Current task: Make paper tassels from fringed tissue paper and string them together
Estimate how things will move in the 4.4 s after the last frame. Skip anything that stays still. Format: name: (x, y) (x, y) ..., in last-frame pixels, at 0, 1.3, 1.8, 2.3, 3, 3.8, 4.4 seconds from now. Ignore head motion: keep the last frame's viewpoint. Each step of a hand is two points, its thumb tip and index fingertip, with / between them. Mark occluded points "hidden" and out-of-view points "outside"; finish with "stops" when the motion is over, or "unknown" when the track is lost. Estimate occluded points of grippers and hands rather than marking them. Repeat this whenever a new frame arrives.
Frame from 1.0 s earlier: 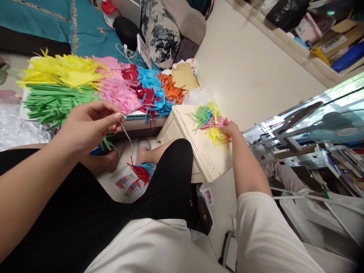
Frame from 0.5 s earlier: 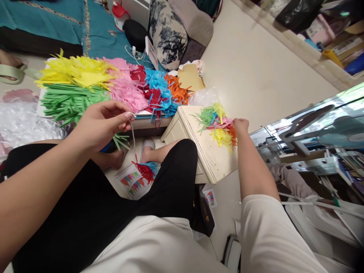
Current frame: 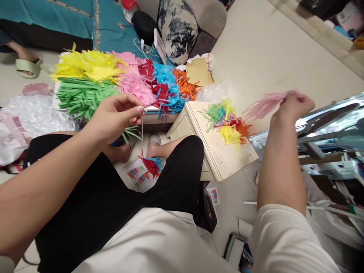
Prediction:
pink fringed tissue paper piece: (266, 105) (149, 135) (138, 134) (130, 135) (141, 130) (139, 126) (138, 126)
white string with red and blue tassels: (142, 144) (144, 151) stops
left hand: (150, 110)/(140, 109) (154, 116)/(148, 116) (145, 103)/(139, 106) (146, 106)/(139, 106) (148, 114)/(138, 104) (151, 113)/(142, 112) (151, 116)/(139, 110)
right hand: (282, 94)/(287, 96) (137, 115)/(148, 121) (131, 113)/(141, 113) (128, 114)/(137, 114) (147, 100)/(152, 108) (143, 105)/(149, 109) (137, 109)/(146, 109)

